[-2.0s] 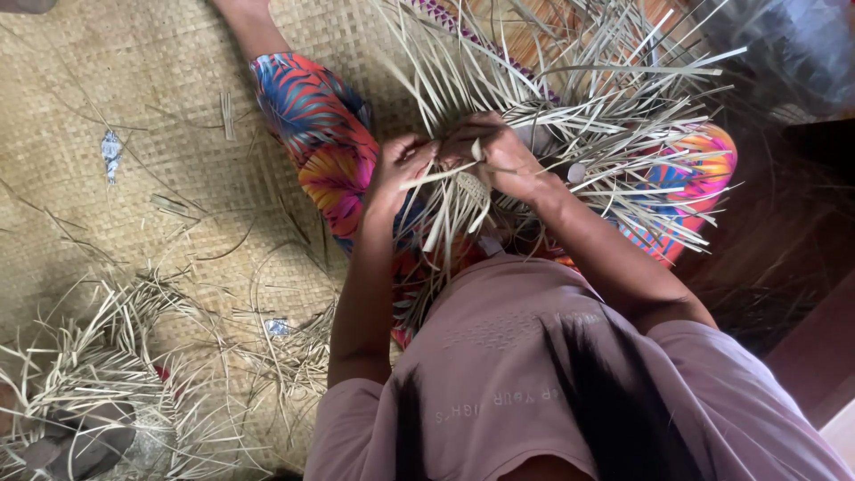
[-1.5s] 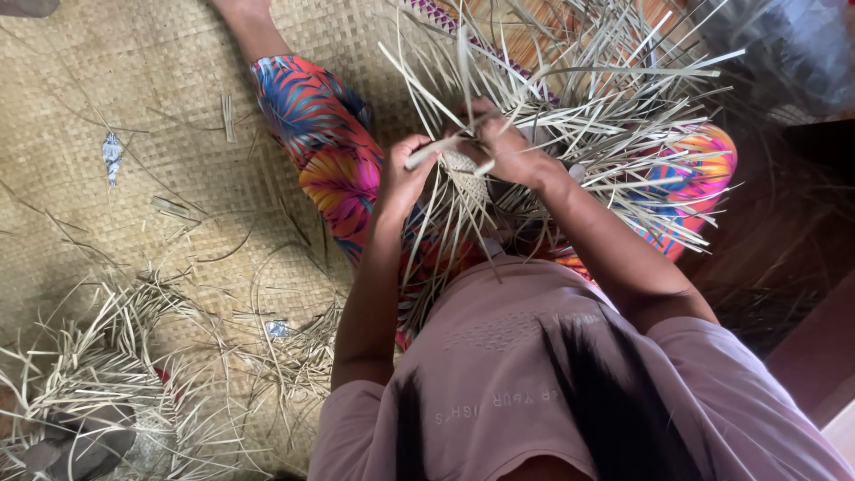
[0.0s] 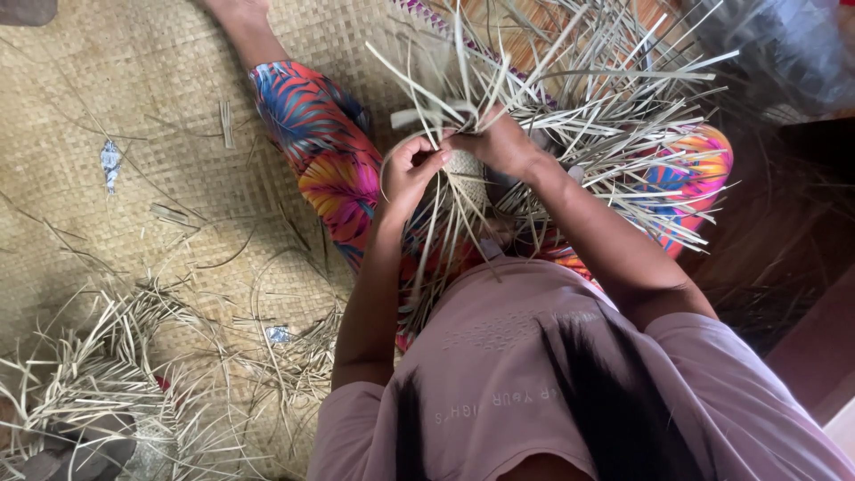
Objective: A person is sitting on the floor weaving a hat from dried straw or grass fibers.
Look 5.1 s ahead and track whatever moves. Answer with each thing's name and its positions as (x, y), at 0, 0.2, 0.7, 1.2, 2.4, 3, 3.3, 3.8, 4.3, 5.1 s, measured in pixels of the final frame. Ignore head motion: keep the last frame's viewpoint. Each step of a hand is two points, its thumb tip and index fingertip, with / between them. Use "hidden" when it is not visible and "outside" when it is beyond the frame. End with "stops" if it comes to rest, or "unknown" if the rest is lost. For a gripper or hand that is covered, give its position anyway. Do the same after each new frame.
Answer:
right hand: (443, 152)/(439, 132) (448, 141)/(447, 122) (443, 147)/(438, 140) (440, 176)/(440, 167) (452, 152)/(467, 147) (457, 152)/(456, 138) (458, 161)/(478, 154) (457, 143)/(456, 122) (452, 139)/(459, 143) (448, 146)/(447, 138)

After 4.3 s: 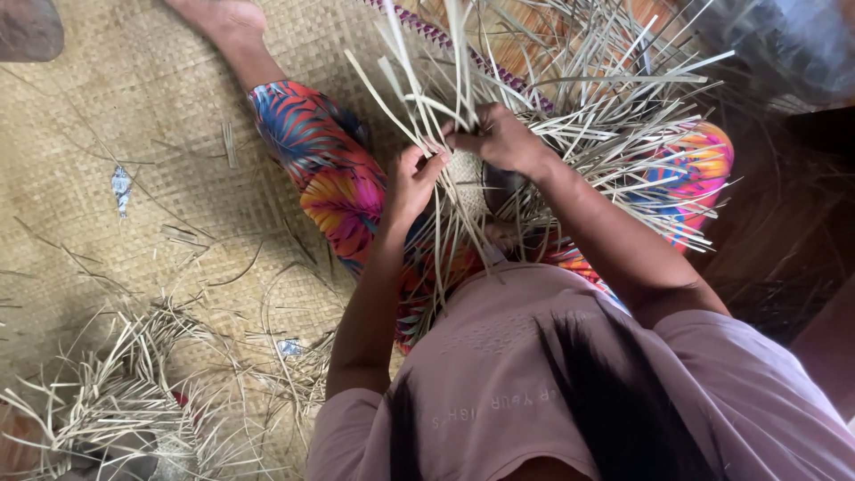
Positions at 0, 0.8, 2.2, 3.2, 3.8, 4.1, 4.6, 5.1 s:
left hand: (448, 159)/(445, 160) (457, 156)/(454, 164) (454, 152)/(440, 167) (455, 151)/(453, 152) (457, 156)/(458, 154) (468, 157)/(466, 155) stops
right hand: (448, 144)/(455, 147) (446, 151)/(444, 143) (465, 152)/(466, 145) (455, 158)/(463, 151) (459, 148)/(466, 135) (454, 149)/(467, 137) (457, 146)/(475, 147) (454, 153)/(465, 149)

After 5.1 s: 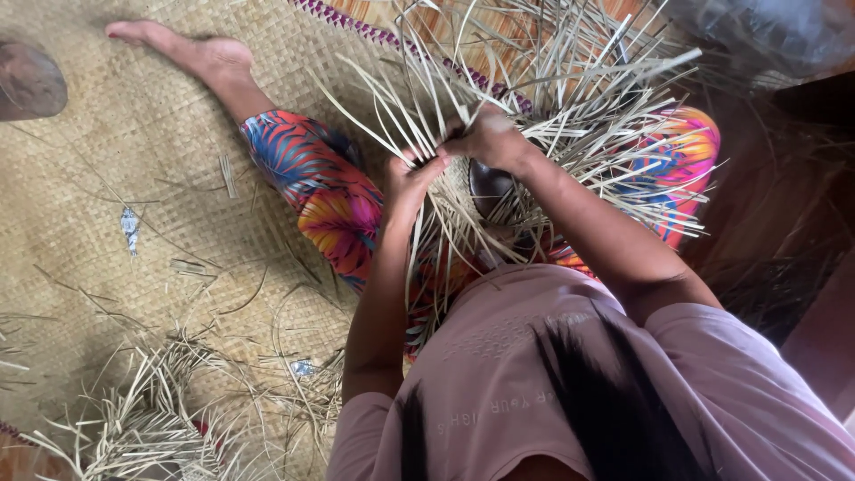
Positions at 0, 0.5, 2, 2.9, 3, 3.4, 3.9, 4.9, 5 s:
left hand: (450, 161)/(446, 156) (446, 153)/(445, 159) (445, 162)/(436, 158) (450, 164)/(445, 173) (451, 164)/(448, 172) (441, 177)/(434, 180) (449, 165)/(439, 171) (446, 165)/(444, 151) (453, 164)/(446, 151)
right hand: (437, 159)/(448, 154) (438, 152)/(449, 147) (443, 171)/(445, 151) (449, 145)/(449, 137) (453, 150)/(464, 139) (446, 158)/(453, 154) (456, 175)/(454, 166) (471, 138)/(480, 152) (454, 151)/(451, 143)

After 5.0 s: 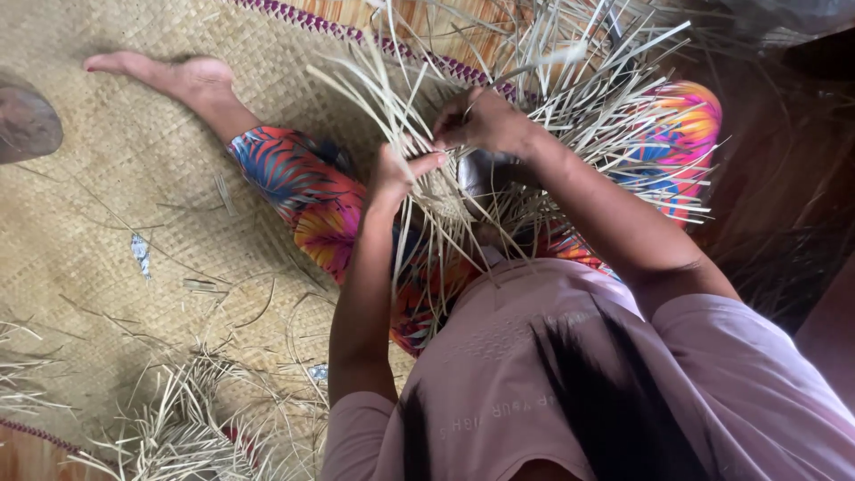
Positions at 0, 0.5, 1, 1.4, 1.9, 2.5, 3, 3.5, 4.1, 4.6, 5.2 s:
left hand: (441, 162)/(434, 150) (454, 158)/(446, 160) (436, 162)/(430, 154) (449, 159)/(439, 149) (448, 161)/(440, 139) (453, 164)/(444, 159) (448, 165)/(438, 154) (442, 157)/(433, 147) (433, 155)/(433, 139) (437, 155)/(418, 128) (441, 154)/(423, 123)
right hand: (441, 150)/(437, 141) (439, 171)/(438, 164) (449, 154)/(454, 152) (448, 149)/(446, 149) (448, 151)/(448, 147) (438, 132)/(436, 132) (441, 135)/(438, 135) (442, 130)/(440, 131) (444, 142)/(444, 150) (464, 130)/(457, 128) (464, 154)/(464, 154)

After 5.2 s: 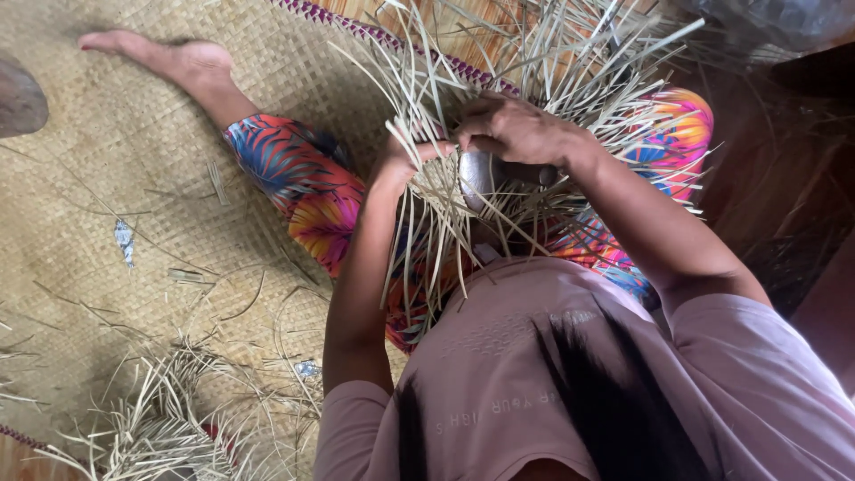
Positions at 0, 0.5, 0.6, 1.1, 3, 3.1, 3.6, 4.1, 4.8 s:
partly woven straw hat: (441, 182) (441, 182) (441, 182) (444, 188) (468, 177) (468, 177) (470, 187) (461, 185) (450, 190)
left hand: (445, 151)/(428, 119) (457, 153)/(441, 136) (451, 153)/(441, 131) (455, 153)/(437, 118) (466, 151)/(463, 130) (456, 128)/(458, 129) (430, 129)/(403, 126) (455, 161)/(435, 150) (437, 146)/(463, 143)
right hand: (470, 151)/(470, 151) (463, 144)/(465, 142) (462, 142)/(467, 133) (427, 50)/(449, 69) (463, 226)/(437, 222) (462, 225)/(437, 222) (469, 229)/(445, 223) (473, 228)/(441, 227) (458, 182)/(460, 146)

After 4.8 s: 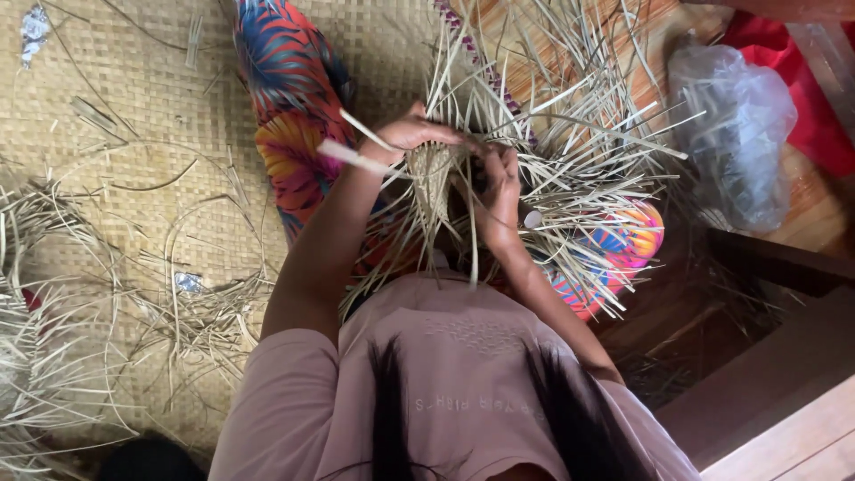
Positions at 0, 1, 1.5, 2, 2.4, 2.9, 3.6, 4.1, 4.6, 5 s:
partly woven straw hat: (433, 179) (446, 182) (452, 181) (457, 178) (466, 181) (467, 179) (471, 178) (470, 189) (468, 195) (467, 197)
left hand: (439, 135)/(462, 146) (460, 151)/(452, 129) (487, 149)/(463, 129) (497, 148)/(464, 105) (488, 156)/(472, 143) (491, 152)/(458, 152) (503, 129)/(491, 105) (469, 143)/(423, 102) (449, 151)/(466, 132) (430, 151)/(441, 139)
right hand: (447, 176)/(468, 145) (455, 193)/(460, 163) (467, 204)/(481, 153) (503, 188)/(492, 148) (506, 153)/(502, 145) (500, 152)/(502, 144) (491, 120)/(489, 114) (416, 120)/(412, 128) (406, 118)/(406, 121) (408, 108)/(395, 123)

